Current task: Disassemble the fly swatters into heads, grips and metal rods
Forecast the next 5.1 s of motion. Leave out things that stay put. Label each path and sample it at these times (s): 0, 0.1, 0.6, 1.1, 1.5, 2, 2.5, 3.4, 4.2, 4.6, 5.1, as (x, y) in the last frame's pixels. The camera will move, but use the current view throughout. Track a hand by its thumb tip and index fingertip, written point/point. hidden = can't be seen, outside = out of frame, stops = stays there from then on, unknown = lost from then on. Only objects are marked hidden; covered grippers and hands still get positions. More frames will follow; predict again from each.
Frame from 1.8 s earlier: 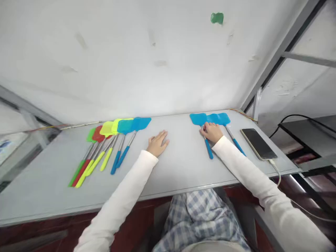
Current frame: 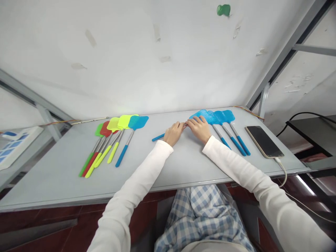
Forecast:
left hand: (185, 127)/(184, 125) (185, 128)/(183, 127) (181, 127)/(180, 126) (173, 128)/(173, 127) (172, 128)/(171, 126) (167, 128)/(167, 126) (157, 130)/(157, 128) (153, 129)/(151, 130) (178, 133)/(176, 132) (180, 133)/(177, 132) (161, 128)/(158, 128)
right hand: (188, 124)/(186, 124) (188, 125)/(186, 125) (192, 122)/(188, 122) (192, 122)/(191, 121) (199, 119)/(195, 120) (201, 119)/(196, 119) (204, 116)/(202, 117) (216, 114)/(212, 112) (192, 128)/(189, 129) (185, 130)/(187, 130) (202, 117)/(201, 118)

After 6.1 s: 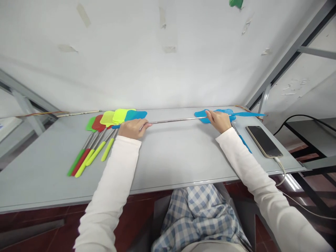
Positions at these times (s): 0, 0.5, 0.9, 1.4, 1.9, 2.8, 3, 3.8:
blue telescopic fly swatter: (188, 119) (184, 117) (184, 122) (175, 128) (166, 113) (202, 132) (207, 131) (209, 131)
left hand: (150, 124)/(146, 125) (147, 123)/(143, 125) (165, 127)/(161, 128) (176, 129)/(173, 130) (162, 114)/(167, 121) (203, 130)/(198, 124) (207, 130)/(204, 123) (165, 123)/(163, 119)
right hand: (206, 112)/(208, 118) (225, 112)/(224, 111) (213, 120)/(210, 120) (189, 124)/(188, 126) (208, 129)/(210, 123) (215, 132)/(219, 128) (217, 133)/(219, 131) (210, 130)/(213, 126)

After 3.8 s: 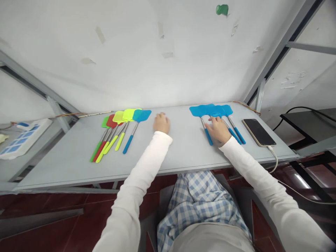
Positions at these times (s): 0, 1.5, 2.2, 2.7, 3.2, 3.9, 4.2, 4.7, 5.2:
blue telescopic fly swatter: (134, 130) (160, 124) (167, 123) (179, 125) (184, 118) (185, 118) (183, 115) (199, 121) (198, 116)
left hand: (167, 119)/(165, 116) (163, 123)/(162, 120) (170, 124)/(171, 121) (182, 127)/(182, 124) (181, 122)/(180, 120) (180, 123)/(180, 121) (171, 121)/(171, 121) (185, 126)/(186, 123) (172, 122)/(172, 121)
right hand: (207, 124)/(210, 120) (210, 123)/(208, 116) (205, 129)/(206, 122) (185, 124)/(183, 124) (194, 117)/(192, 116) (193, 116)/(193, 118) (200, 112)/(199, 113) (188, 118)/(194, 122) (202, 110)/(207, 116)

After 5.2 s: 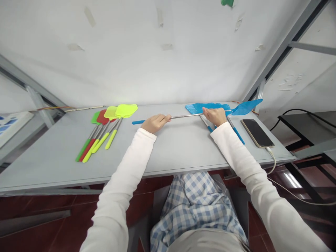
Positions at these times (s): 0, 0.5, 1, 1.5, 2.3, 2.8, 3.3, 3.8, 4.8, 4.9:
blue telescopic fly swatter: (197, 115) (196, 115) (187, 114) (182, 113) (182, 119) (182, 122) (175, 116) (180, 117) stops
left hand: (170, 120)/(170, 119) (166, 120)/(163, 120) (160, 118)/(152, 121) (155, 118)/(147, 121) (174, 123)/(165, 124) (175, 125)/(166, 125) (164, 119)/(154, 121) (171, 121)/(161, 124) stops
right hand: (201, 109)/(206, 115) (201, 110)/(205, 117) (209, 109)/(205, 105) (213, 108)/(213, 110) (194, 117)/(193, 119) (193, 120)/(193, 122) (203, 109)/(202, 109) (211, 107)/(209, 109) (202, 116)/(203, 117) (202, 116)/(203, 116)

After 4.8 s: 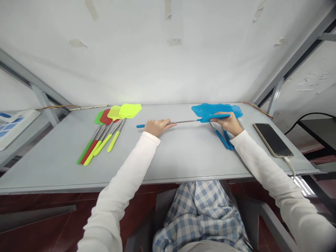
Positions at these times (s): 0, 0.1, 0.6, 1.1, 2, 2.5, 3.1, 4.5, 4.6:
blue telescopic fly swatter: (185, 122) (185, 122) (185, 125) (181, 125) (185, 119) (209, 119) (202, 115) (185, 115) (183, 117)
left hand: (176, 124)/(165, 127) (176, 125)/(165, 128) (185, 128)/(174, 130) (185, 125)/(177, 126) (177, 122)/(169, 124) (190, 128)/(182, 128) (165, 124)/(156, 127) (138, 115)/(137, 124) (137, 115)/(136, 124)
right hand: (210, 119)/(211, 119) (210, 119)/(212, 119) (203, 121)/(202, 124) (191, 127)/(183, 120) (203, 116)/(202, 116) (198, 118)/(204, 121) (214, 109)/(219, 116) (234, 111)/(231, 107) (232, 112)/(228, 108)

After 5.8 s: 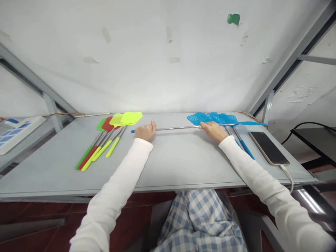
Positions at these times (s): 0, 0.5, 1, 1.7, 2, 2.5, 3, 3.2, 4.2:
blue telescopic fly swatter: (198, 127) (193, 123) (185, 126) (191, 132) (182, 124) (182, 130) (186, 133) stops
left hand: (151, 124)/(150, 131) (148, 122)/(147, 131) (141, 120)/(141, 128) (166, 126)/(165, 134) (155, 122)/(155, 130) (155, 124)/(155, 132) (165, 128)/(164, 134) (166, 129)/(165, 133) (182, 134)/(179, 134)
right hand: (201, 128)/(202, 129) (217, 115)/(219, 123) (209, 120)/(212, 128) (194, 126)/(199, 134) (197, 121)/(195, 117) (229, 110)/(223, 122) (230, 110)/(222, 122) (231, 109)/(223, 122) (224, 110)/(212, 116)

